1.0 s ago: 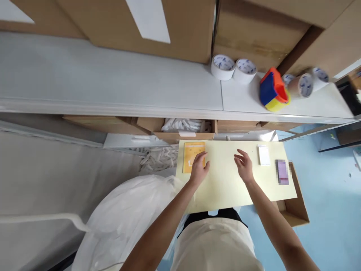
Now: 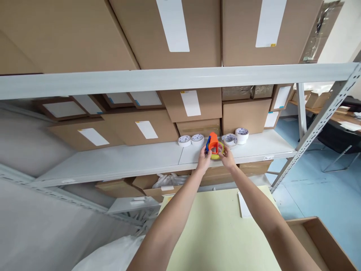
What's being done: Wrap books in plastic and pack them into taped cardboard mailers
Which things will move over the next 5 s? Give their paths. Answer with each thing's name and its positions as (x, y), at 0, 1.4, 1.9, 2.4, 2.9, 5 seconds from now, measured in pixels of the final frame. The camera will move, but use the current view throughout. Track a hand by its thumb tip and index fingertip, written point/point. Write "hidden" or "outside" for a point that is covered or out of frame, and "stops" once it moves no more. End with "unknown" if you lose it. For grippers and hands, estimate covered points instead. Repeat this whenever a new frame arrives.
orange and blue tape dispenser: (214, 146) (244, 231) (246, 231) (249, 233) stops
left hand: (211, 148)/(208, 143) (238, 234)/(237, 232) (237, 241)/(235, 236) outside outside outside
right hand: (216, 151)/(219, 143) (253, 237)/(253, 232) (256, 240)/(259, 231) outside outside outside

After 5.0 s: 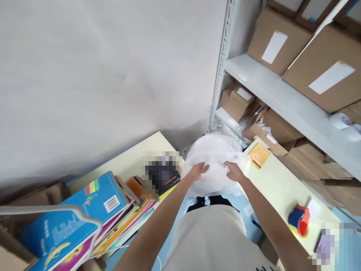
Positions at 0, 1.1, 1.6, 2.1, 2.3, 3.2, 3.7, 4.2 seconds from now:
translucent white wrapping sheet: (215, 169) (217, 167) (229, 165) (265, 158) (279, 166) (279, 194) (265, 182) (254, 180)
left hand: (209, 162)/(207, 162) (207, 153)/(208, 154) (218, 157)/(214, 158) (258, 192)/(263, 175) (278, 187)/(276, 178) (271, 171)/(271, 168) (278, 193)/(280, 190) (250, 187)/(253, 174)
right hand: (229, 173)/(222, 168) (233, 156)/(230, 155) (236, 165)/(251, 152) (272, 176)/(268, 176) (289, 194)/(283, 183) (305, 213)/(302, 203) (288, 204)/(280, 194) (270, 199)/(277, 193)

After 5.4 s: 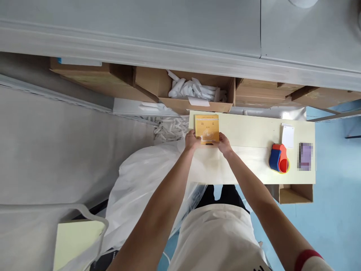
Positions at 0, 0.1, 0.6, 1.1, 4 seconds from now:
small orange book: (207, 129) (209, 128) (233, 133) (256, 163) (254, 169)
translucent white wrapping sheet: (217, 163) (217, 163) (217, 163) (217, 163) (233, 163)
left hand: (200, 137)/(199, 132) (200, 137)/(200, 133) (215, 134)/(213, 130) (241, 164)/(243, 159) (241, 164)/(239, 162)
right hand: (212, 140)/(214, 135) (213, 140)/(215, 134) (239, 139)/(239, 137) (260, 168)/(258, 159) (257, 173)/(255, 167)

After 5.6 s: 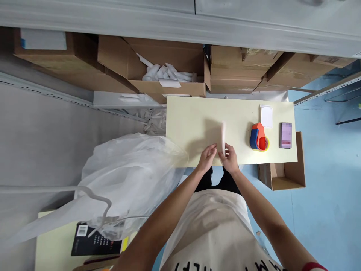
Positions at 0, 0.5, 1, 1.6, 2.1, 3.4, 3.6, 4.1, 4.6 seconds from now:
small orange book: (223, 139) (210, 142) (194, 125) (183, 115) stops
translucent white wrapping sheet: (223, 139) (210, 142) (194, 125) (183, 115) stops
left hand: (216, 148)/(217, 145) (204, 151)/(200, 146) (193, 143)/(185, 136) (182, 135)/(173, 127) (190, 168)/(187, 160) outside outside outside outside
right hand: (219, 153)/(221, 143) (215, 154)/(219, 146) (204, 140)/(203, 131) (195, 132)/(192, 123) (201, 159)/(202, 150) outside outside outside outside

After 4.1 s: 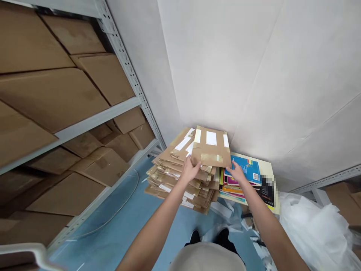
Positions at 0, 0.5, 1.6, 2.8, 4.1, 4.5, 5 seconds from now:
cardboard mailer box with white labels: (212, 147) (209, 148) (268, 215) outside outside outside outside
left hand: (200, 161)/(192, 154) (192, 157)/(188, 156) (236, 180)/(233, 174) outside outside outside outside
right hand: (226, 166)/(229, 160) (225, 162)/(226, 159) (331, 252)/(344, 240) unknown

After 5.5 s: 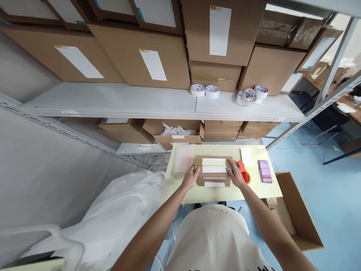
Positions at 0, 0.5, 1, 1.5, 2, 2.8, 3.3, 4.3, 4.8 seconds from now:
orange and blue tape dispenser: (243, 172) (243, 172) (243, 172) (240, 171) (239, 169) (228, 170) (228, 171) (234, 171) (229, 172)
cardboard mailer box with white labels: (214, 171) (214, 178) (217, 175) (216, 173) (217, 174) (213, 182) stops
left hand: (200, 168)/(199, 166) (200, 178)/(199, 179) (210, 176)/(208, 164) (218, 181)/(217, 167) (220, 182)/(219, 167) (213, 165)/(218, 166) (216, 164)/(216, 168) (197, 169)/(197, 172) (197, 175)/(196, 172)
right hand: (228, 169)/(228, 161) (227, 178)/(227, 170) (229, 172)/(231, 164) (239, 174)/(240, 168) (241, 174)/(244, 164) (229, 162)/(234, 169) (229, 163)/(234, 171) (229, 165)/(234, 173) (228, 166)/(231, 172)

